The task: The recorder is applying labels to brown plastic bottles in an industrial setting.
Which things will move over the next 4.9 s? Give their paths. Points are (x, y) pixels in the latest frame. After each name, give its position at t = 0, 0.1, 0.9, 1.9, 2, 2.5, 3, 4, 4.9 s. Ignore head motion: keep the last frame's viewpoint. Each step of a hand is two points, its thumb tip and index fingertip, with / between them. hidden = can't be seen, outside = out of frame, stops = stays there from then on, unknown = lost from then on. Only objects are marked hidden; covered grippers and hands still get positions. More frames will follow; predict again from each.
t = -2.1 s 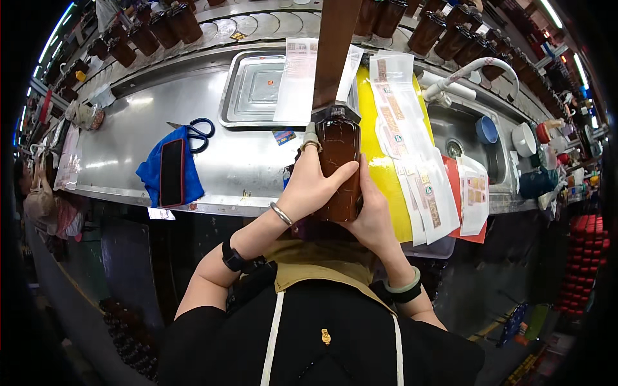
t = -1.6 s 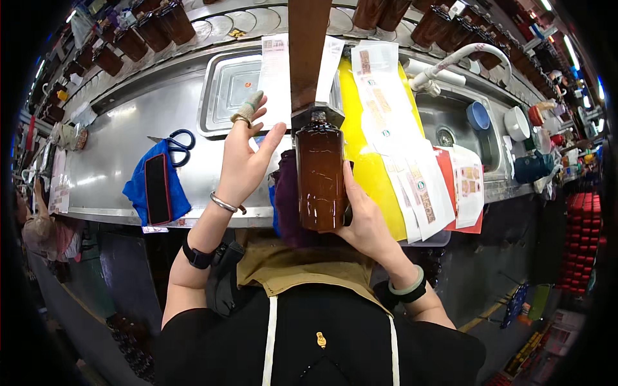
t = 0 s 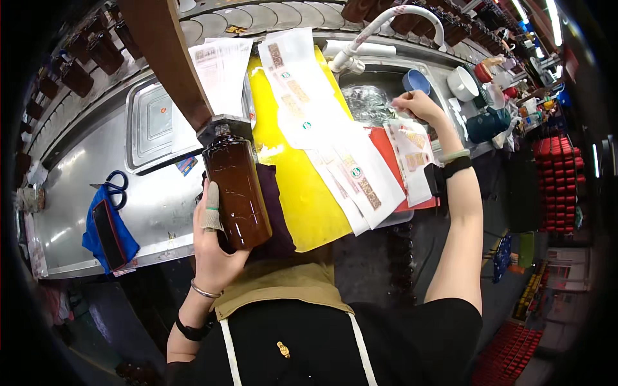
clear label with small gold text: (408, 135) (409, 128) (354, 91) (249, 98) (236, 101) (233, 181) (241, 186) stops
dark green scraper card: hidden hidden hidden hidden hidden hidden (294, 164) (280, 165) (281, 165)
left hand: (251, 236)/(216, 184) (252, 235)/(216, 182) (259, 232)/(219, 183) (257, 228)/(214, 179) (257, 227)/(212, 181) (232, 232)/(200, 173) (253, 211)/(217, 167) (261, 222)/(218, 176) (248, 222)/(215, 182)
right hand: (393, 99)/(390, 99) (405, 129)/(402, 114) (352, 95)/(350, 86) (237, 78)/(236, 76) (250, 84)/(247, 82) (267, 220)/(246, 211) (253, 177)/(256, 152) (230, 158)/(251, 129) (231, 153)/(249, 130)

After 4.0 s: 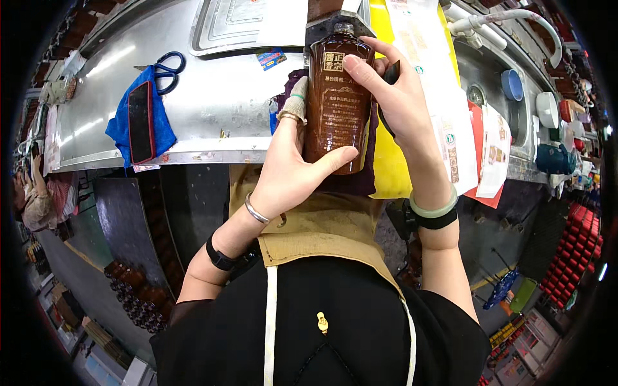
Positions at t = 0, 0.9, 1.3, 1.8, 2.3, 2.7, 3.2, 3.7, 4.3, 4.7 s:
left hand: (353, 150)/(307, 82) (338, 145)/(301, 88) (347, 152)/(303, 88) (344, 151)/(302, 89) (347, 164)/(301, 90) (341, 155)/(301, 91) (344, 154)/(300, 91) (329, 140)/(297, 90) (342, 152)/(297, 89) (347, 151)/(300, 89)

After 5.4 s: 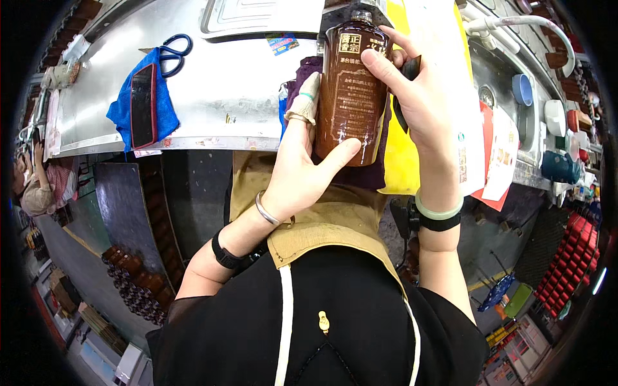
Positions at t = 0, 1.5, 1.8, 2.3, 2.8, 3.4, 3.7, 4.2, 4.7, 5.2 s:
clear label with small gold text: (358, 88) (359, 89) (352, 89) (370, 91) (364, 88) (360, 89) (360, 89) (362, 88) (365, 87) (364, 69)
dark green scraper card: (405, 92) (406, 94) (412, 100) (407, 100) (407, 100) (406, 93) (406, 93) (414, 81) (384, 113) (320, 121)
left hand: (358, 144)/(315, 80) (366, 171)/(316, 77) (349, 147)/(314, 64) (349, 144)/(316, 67) (357, 150)/(323, 72) (362, 141)/(317, 77) (361, 141)/(319, 77) (362, 141)/(317, 79) (335, 120)/(314, 75) (235, 81)/(285, 55)
right hand: (362, 57)/(379, 33) (370, 52)/(381, 34) (405, 37)/(382, 31) (415, 42)/(385, 42) (390, 44)/(381, 39) (365, 62)/(381, 37) (365, 62)/(379, 37) (413, 59)/(412, 29) (399, 142)/(385, 129) (339, 116)/(339, 103)

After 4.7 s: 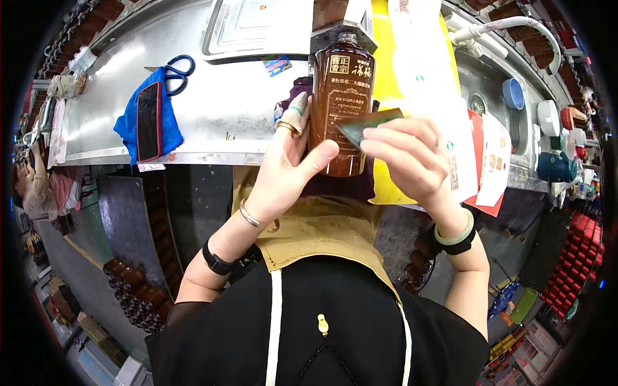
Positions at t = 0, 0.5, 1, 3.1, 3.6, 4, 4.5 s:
clear label with small gold text: (349, 103) (347, 86) (347, 86) (340, 107) stops
dark green scraper card: (367, 126) (309, 136) (356, 85) (337, 73) (369, 52) (345, 100) (319, 202)
left hand: (323, 135)/(305, 94) (233, 101)/(279, 76) (227, 98)/(281, 78) (312, 166)/(304, 117) (310, 164)/(305, 114) (304, 162)/(306, 115) (311, 162)/(308, 118)
right hand: (383, 152)/(367, 141) (326, 130)/(325, 119) (370, 92)/(369, 76) (344, 74)/(339, 54) (371, 62)/(367, 43) (370, 120)/(355, 114) (354, 190)/(335, 180)

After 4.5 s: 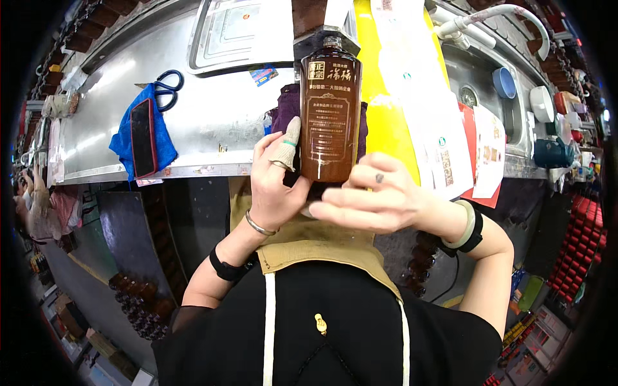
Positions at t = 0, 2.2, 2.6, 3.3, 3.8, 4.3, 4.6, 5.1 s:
clear label with large gold characters and red emblem: hidden hidden hidden (491, 131) (457, 85) (438, 66) (352, 107) (340, 102)
dark green scraper card: (313, 208) (426, 106) (425, 73) hidden hidden (461, 73) (398, 106) (385, 67)
left hand: (304, 168)/(296, 125) (321, 166)/(293, 110) (307, 165)/(296, 117) (303, 166)/(293, 117) (302, 166)/(290, 117) (307, 169)/(293, 114) (332, 178)/(292, 98) (338, 126)/(304, 80)
right hand: (347, 194)/(326, 187) (396, 109)/(412, 105) (435, 81)/(418, 65) (487, 118)/(490, 118) (456, 79)/(460, 79) (442, 67)/(434, 50) (370, 102)/(364, 62) (346, 57)/(359, 48)

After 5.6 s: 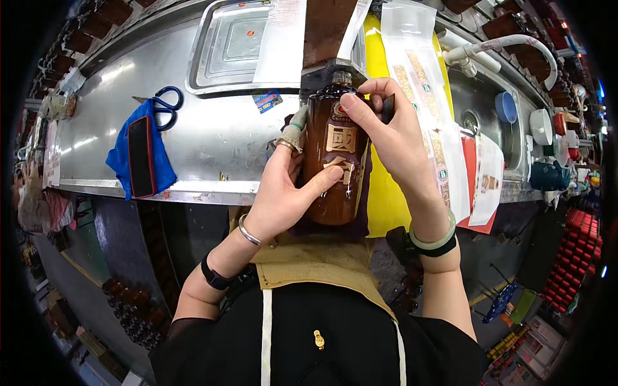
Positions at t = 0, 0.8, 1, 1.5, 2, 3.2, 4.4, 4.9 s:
dark green scraper card: (388, 109) (386, 160) (386, 159) (387, 159) (387, 159) (398, 87) (360, 144) (319, 230)
left hand: (340, 170)/(311, 116) (331, 139)/(313, 102) unknown
right hand: (342, 103)/(359, 94) (352, 141)/(369, 108) (349, 141)/(369, 107) (349, 143)/(369, 106) (349, 143)/(369, 106) (409, 94)/(407, 72) (368, 174)/(356, 163) (356, 234)/(335, 224)

